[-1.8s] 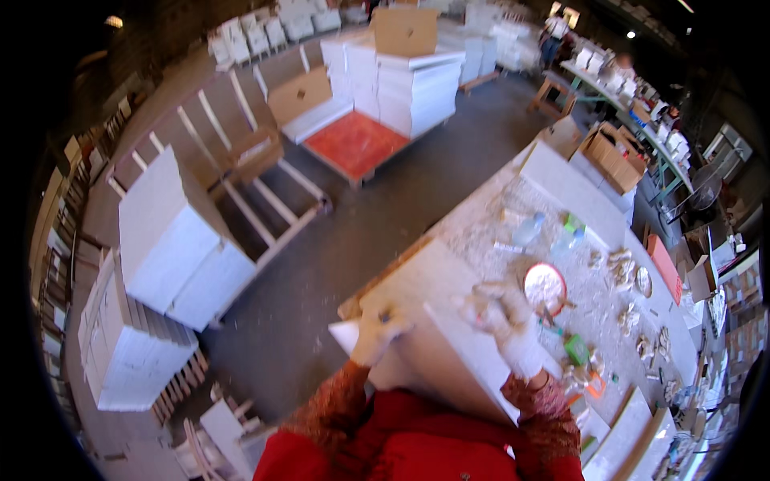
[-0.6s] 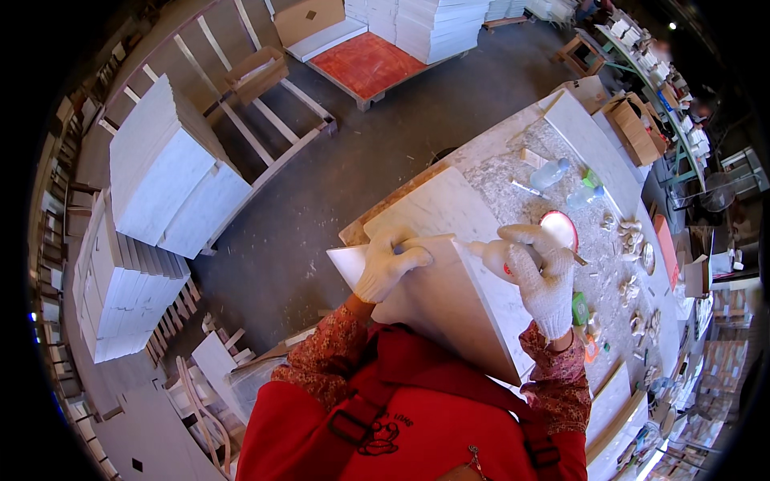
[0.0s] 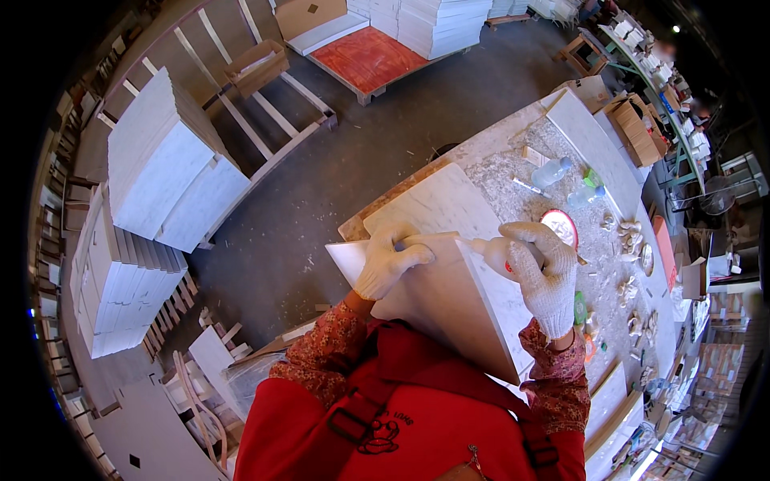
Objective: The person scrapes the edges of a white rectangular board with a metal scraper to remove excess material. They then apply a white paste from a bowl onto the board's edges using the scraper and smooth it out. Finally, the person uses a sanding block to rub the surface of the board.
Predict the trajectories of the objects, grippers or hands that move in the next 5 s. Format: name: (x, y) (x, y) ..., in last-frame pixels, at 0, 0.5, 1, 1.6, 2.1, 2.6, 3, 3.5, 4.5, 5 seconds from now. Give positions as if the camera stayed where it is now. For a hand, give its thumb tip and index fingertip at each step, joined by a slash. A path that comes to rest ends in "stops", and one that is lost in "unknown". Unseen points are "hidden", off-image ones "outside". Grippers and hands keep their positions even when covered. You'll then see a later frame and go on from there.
white rectangular marble board: (439, 298) (440, 298) (440, 298) (435, 294) (447, 283) (451, 271) (433, 265) (405, 292) (404, 256) (425, 254)
small white glue bottle: (500, 255) (503, 259) (506, 262) (557, 236) (555, 226) stops
left hand: (428, 254)/(420, 252) (428, 253)/(422, 250) (428, 253)/(422, 250) (425, 253)/(415, 251) (437, 237)/(431, 238) (470, 215)/(455, 221) (385, 215)/(372, 209) (285, 308)/(297, 311) (370, 131)/(364, 140) (418, 143)/(410, 125)
right hand: (513, 246)/(505, 231) (516, 249)/(509, 235) (519, 254)/(512, 239) (574, 236)/(555, 230) (557, 227)/(561, 228) (517, 278)/(516, 264) (515, 260)/(511, 260) (521, 257)/(517, 268) (442, 348)/(437, 357) (457, 358)/(456, 369)

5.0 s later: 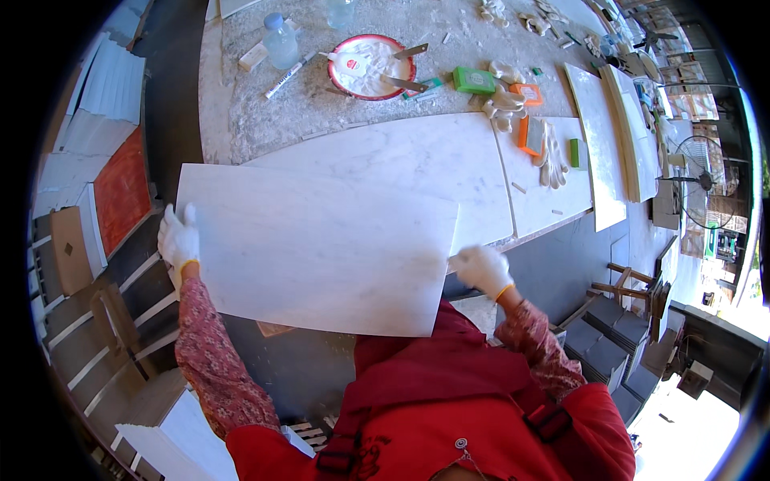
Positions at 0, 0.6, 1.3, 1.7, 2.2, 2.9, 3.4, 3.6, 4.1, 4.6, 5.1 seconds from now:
white rectangular marble board: (315, 250) (316, 242) (340, 249) (343, 251) (342, 253) (342, 251) (340, 250) (341, 254) (341, 250) (332, 247) (331, 236)
metal scraper: (403, 83) (394, 79) (440, 199) (439, 200) (449, 198) (437, 195) (430, 197) (433, 201) (441, 203) (418, 96) (391, 87)
left hand: (193, 206)/(174, 207) (400, 244)/(373, 230) (394, 192)/(376, 184) (393, 192)/(376, 184) (390, 190)/(376, 185) (391, 190)/(377, 185) (392, 190)/(378, 185) (392, 190)/(377, 185) (392, 189)/(377, 183) (394, 193)/(377, 185) (391, 195)/(372, 187)
right hand: (449, 258)/(462, 260) (399, 79)/(401, 77) (457, 190)/(446, 185) (457, 195)/(442, 191) (467, 204)/(454, 195) (456, 196)/(439, 188) (456, 190)/(437, 188) (457, 195)/(437, 193) (465, 211)/(448, 203) (425, 102)/(419, 94) (517, 137)/(534, 120)

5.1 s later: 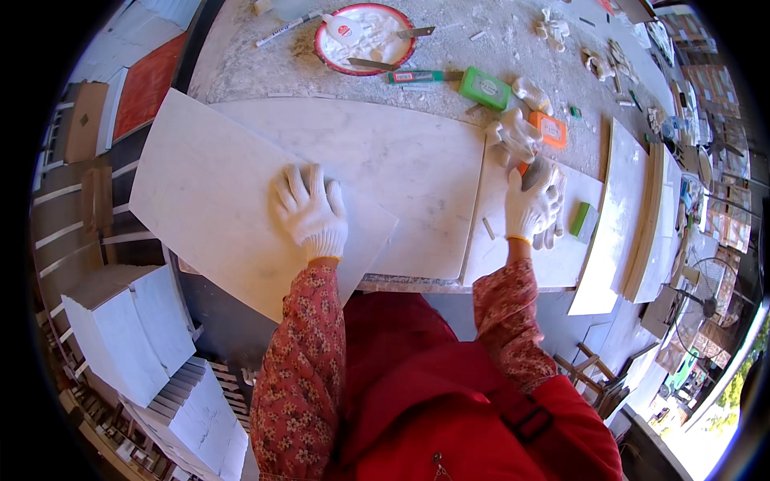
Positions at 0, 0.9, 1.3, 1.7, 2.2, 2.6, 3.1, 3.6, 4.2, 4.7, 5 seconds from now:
white rectangular marble board: (253, 202) (251, 213) (247, 216) (248, 216) (249, 219) (248, 219) (246, 217) (253, 213) (256, 221) (266, 237) (265, 240)
orange sanding block: (531, 174) (398, 227) (398, 196) (404, 194) (370, 250) (358, 263) (383, 213) (406, 167) (426, 205) (371, 188) (364, 186)
left hand: (332, 182)/(315, 166) (336, 175)/(324, 171) (332, 172)/(326, 162) (336, 174)/(328, 166) (333, 173)/(325, 165) (331, 172)/(324, 162) (334, 172)/(325, 165) (337, 175)/(330, 156) (339, 295)/(339, 265) (329, 312)/(326, 280) (325, 317)/(325, 282)
right hand: (515, 172)/(544, 161) (396, 245)/(425, 235) (381, 210)/(398, 196) (388, 205)/(407, 181) (358, 253)/(370, 226) (354, 261)/(366, 234) (367, 230)/(379, 203) (394, 179)/(415, 152) (427, 201)/(429, 177) (376, 203)/(363, 163) (368, 204)/(356, 161)

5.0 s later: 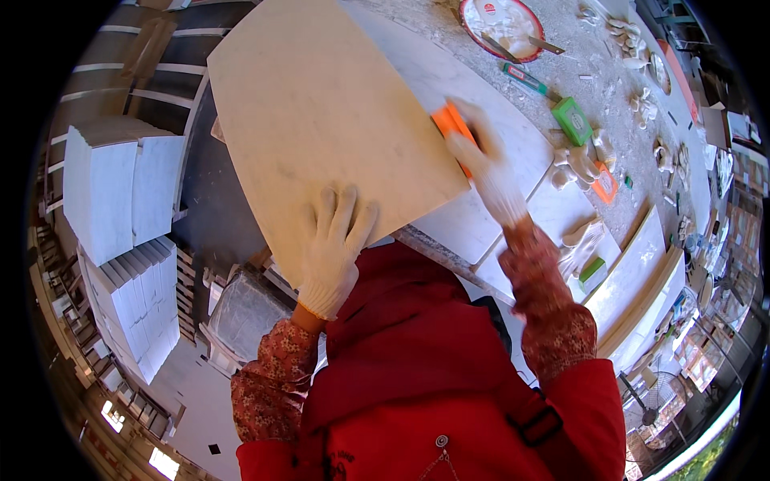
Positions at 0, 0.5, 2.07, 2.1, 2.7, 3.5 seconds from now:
white rectangular marble board: (327, 138) (324, 141) (341, 132) (342, 131) (343, 121) (354, 107)
orange sanding block: (457, 136) (450, 138) (512, 166) (510, 154) (437, 185) (507, 118)
left hand: (345, 241)/(367, 205) (340, 239)/(362, 205) (349, 236)/(377, 188) (348, 237)/(376, 190) (340, 235)/(369, 189) (335, 220)/(364, 177)
right hand: (452, 153)/(456, 113) (449, 161)/(451, 120) (486, 172)/(528, 168) (486, 160)/(533, 160) (432, 174)/(487, 166) (454, 132)/(508, 124)

